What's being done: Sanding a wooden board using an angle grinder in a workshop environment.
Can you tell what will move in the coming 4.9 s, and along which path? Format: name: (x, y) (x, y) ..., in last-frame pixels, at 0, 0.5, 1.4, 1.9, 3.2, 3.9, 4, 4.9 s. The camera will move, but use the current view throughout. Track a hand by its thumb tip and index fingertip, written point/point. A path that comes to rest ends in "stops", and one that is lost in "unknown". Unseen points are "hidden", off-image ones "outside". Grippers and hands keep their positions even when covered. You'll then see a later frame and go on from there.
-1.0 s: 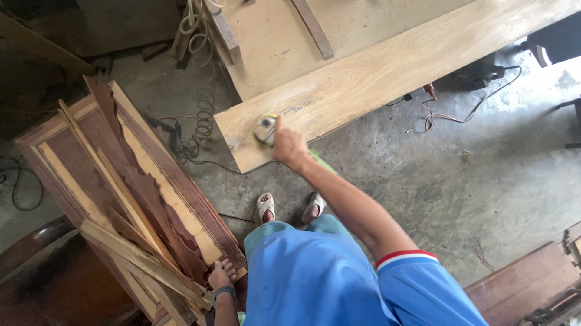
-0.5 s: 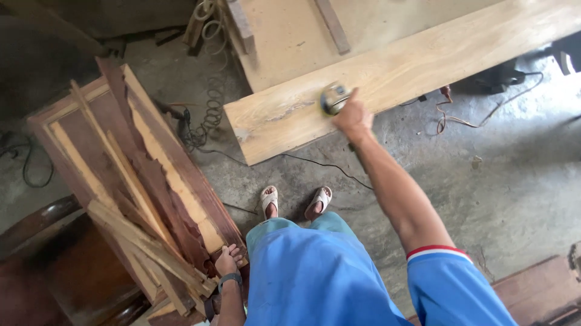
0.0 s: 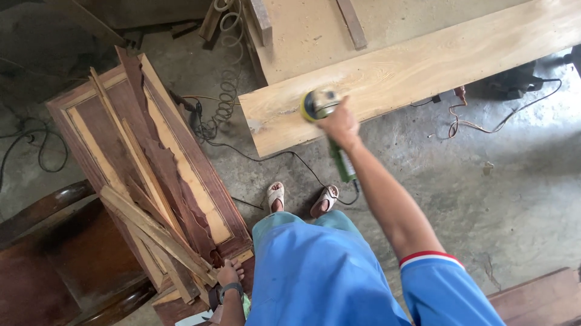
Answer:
green angle grinder: (336, 138) (286, 148) (296, 142) (347, 129) (385, 132) (363, 141) (346, 141) (312, 40)
left hand: (226, 258)/(237, 261) (228, 248)/(240, 248) (233, 248)/(244, 249) (232, 247)/(244, 249) (352, 166)/(348, 155) (360, 178)/(347, 164) (347, 178)/(330, 163) (291, 74)/(292, 50)
right hand: (314, 126)/(349, 96) (269, 143)/(269, 116) (283, 141)/(278, 114) (320, 113)/(353, 92) (388, 108)/(394, 113) (368, 140)/(368, 130) (385, 148)/(381, 140) (412, 189)/(408, 193)

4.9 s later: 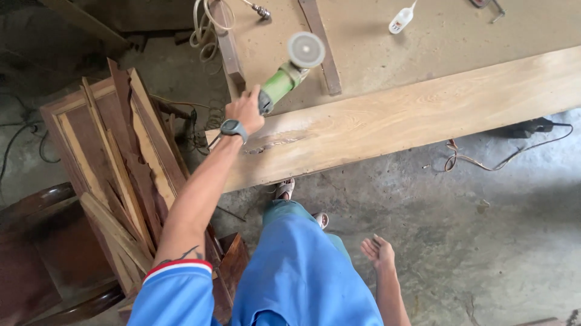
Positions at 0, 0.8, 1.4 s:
green angle grinder: (278, 86) (285, 71) (285, 71)
long light wooden board: (422, 110) (422, 110) (419, 123)
left hand: (256, 116)/(259, 92) (247, 117)/(229, 100) (230, 170)/(229, 172)
right hand: (375, 237)/(372, 238) (338, 190)/(340, 189) (348, 161)/(349, 161)

